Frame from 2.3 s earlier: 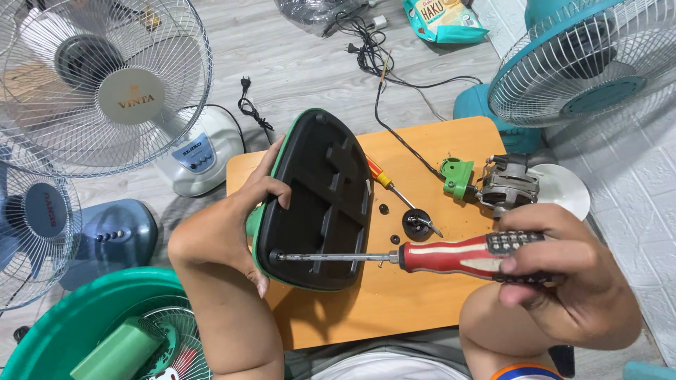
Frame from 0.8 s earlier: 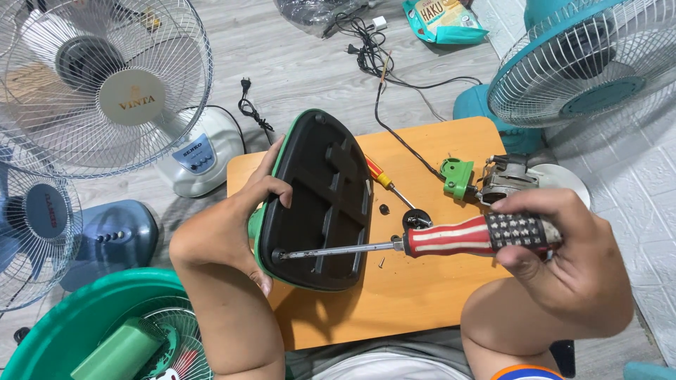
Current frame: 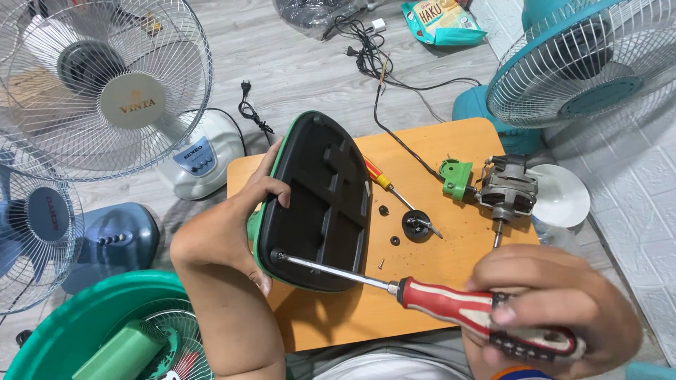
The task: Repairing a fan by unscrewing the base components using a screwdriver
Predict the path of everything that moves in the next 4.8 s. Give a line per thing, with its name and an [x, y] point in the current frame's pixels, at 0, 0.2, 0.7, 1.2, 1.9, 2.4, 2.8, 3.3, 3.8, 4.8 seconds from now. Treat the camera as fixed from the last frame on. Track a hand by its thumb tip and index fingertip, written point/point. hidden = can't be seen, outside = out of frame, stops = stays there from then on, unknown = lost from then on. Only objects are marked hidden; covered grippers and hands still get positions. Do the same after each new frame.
flag-patterned screwdriver: [438, 302] [442, 288] [444, 262] [446, 267] [441, 242] [441, 303] [446, 256] [446, 278] [448, 251] [443, 248]
right hand: [496, 361]/[507, 315] [558, 363]/[539, 241] [522, 317]/[531, 259] [518, 314]/[547, 288] [500, 268]/[515, 230] [526, 379]/[546, 359] [510, 292]/[534, 235] [513, 313]/[535, 325] [521, 278]/[591, 224] [505, 274]/[533, 214]

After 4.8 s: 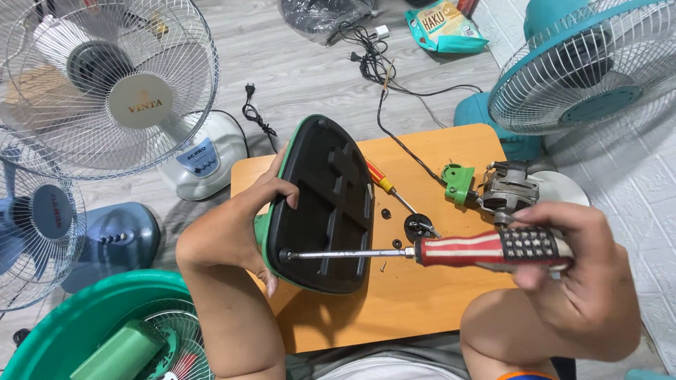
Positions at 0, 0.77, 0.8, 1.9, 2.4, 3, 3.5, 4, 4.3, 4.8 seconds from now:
flag-patterned screwdriver: [446, 250] [447, 286] [447, 286] [450, 283] [450, 246] [448, 259] [451, 288] [452, 249] [453, 260] [451, 250]
right hand: [506, 275]/[534, 217] [515, 331]/[525, 332] [516, 335]/[528, 338] [524, 329]/[567, 331] [518, 270]/[543, 235] [572, 342]/[546, 240] [536, 348]/[539, 354] [530, 265]/[539, 202] [515, 304]/[547, 262] [546, 296]/[559, 235]

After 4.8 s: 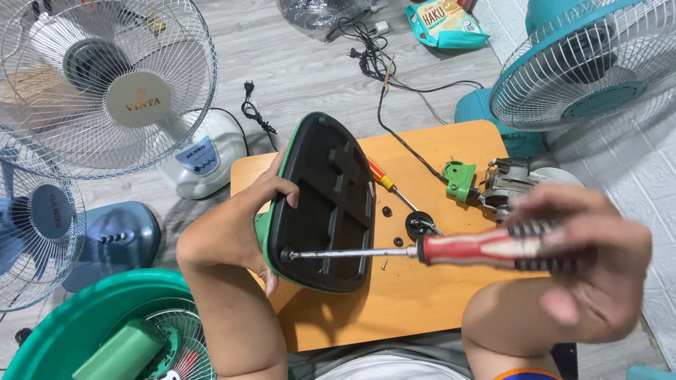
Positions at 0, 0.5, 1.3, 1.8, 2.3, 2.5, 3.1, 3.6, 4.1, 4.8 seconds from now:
flag-patterned screwdriver: [452, 250] [455, 256] [455, 264] [455, 277] [454, 250] [454, 288] [454, 259] [452, 258] [454, 277] [449, 238]
right hand: [549, 298]/[562, 235] [527, 302]/[566, 285] [522, 312]/[592, 273] [515, 325]/[536, 306] [512, 287]/[573, 251] [511, 342]/[571, 338] [536, 300]/[546, 255] [542, 314]/[559, 249] [519, 321]/[567, 319] [511, 253]/[538, 204]

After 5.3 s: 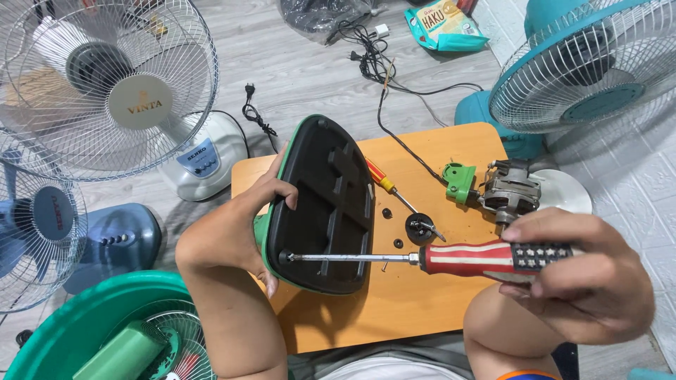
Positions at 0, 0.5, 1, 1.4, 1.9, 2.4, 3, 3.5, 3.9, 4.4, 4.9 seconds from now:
flag-patterned screwdriver: [452, 259] [453, 250] [454, 267] [451, 244] [453, 259] [456, 258] [456, 272] [452, 249] [456, 261] [455, 255] [457, 250]
right hand: [508, 296]/[542, 289] [512, 283]/[544, 257] [545, 349]/[567, 238] [523, 274]/[567, 225] [566, 324]/[581, 264] [519, 290]/[597, 282] [517, 317]/[587, 288] [512, 281]/[552, 233] [534, 327]/[560, 259] [522, 289]/[558, 294] [511, 274]/[570, 233]

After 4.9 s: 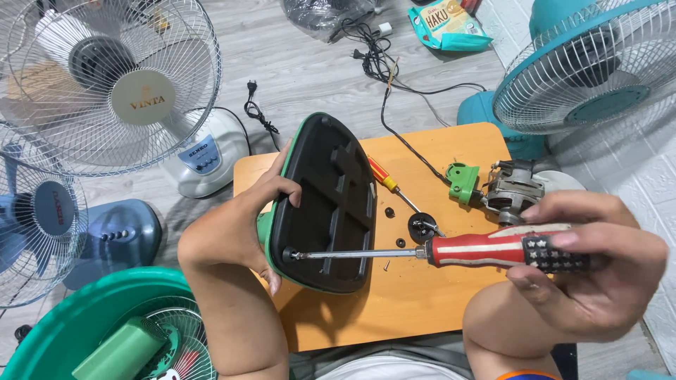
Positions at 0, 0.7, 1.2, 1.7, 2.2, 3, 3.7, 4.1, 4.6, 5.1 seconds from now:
flag-patterned screwdriver: [459, 250] [462, 265] [457, 270] [455, 275] [451, 263] [452, 292] [465, 275] [467, 257] [485, 253] [492, 251]
black rubber foot with screw: [290, 254] [288, 251] [284, 251] [283, 256] [287, 259] [287, 259] [295, 255] [300, 252] [299, 237] [297, 221]
left hand: [277, 294]/[291, 208] [277, 294]/[298, 205] [285, 275]/[285, 244] [284, 272]/[288, 253] [282, 271]/[288, 259] [282, 270]/[283, 257] [291, 266]/[298, 253] [299, 271]/[306, 244] [306, 246]/[315, 235] [304, 226]/[302, 218]
right hand: [514, 274]/[575, 234] [515, 307]/[581, 289] [507, 315]/[554, 314] [497, 317]/[557, 325] [494, 300]/[535, 292] [476, 336]/[543, 335] [517, 321]/[572, 308] [499, 299]/[550, 281] [530, 288]/[608, 274] [541, 284]/[614, 271]

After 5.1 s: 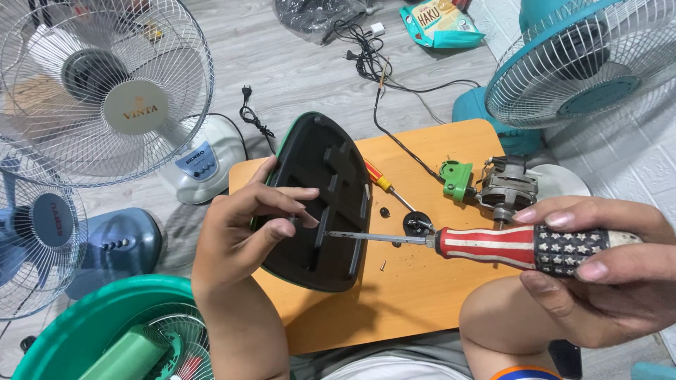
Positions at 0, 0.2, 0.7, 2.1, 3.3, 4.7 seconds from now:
flag-patterned screwdriver: [483, 246] [518, 254] [476, 281] hidden [444, 158] [447, 142]
green and black fan base: [314, 202] [314, 202] [315, 195] [321, 190] [316, 197] [310, 234]
black rubber foot with screw: [290, 221] [288, 219] [327, 272] [399, 235] [397, 172] [397, 172]
left hand: [296, 225]/[294, 218] [291, 233]/[282, 216] [349, 289]/[332, 259] [382, 294]/[370, 210] [287, 171]/[302, 122] [274, 208]/[273, 184]
right hand: [532, 278]/[601, 263] [574, 260]/[669, 248] [418, 303]/[427, 305] [395, 246]/[400, 227] [441, 177]/[426, 139] [479, 96]/[508, 101]

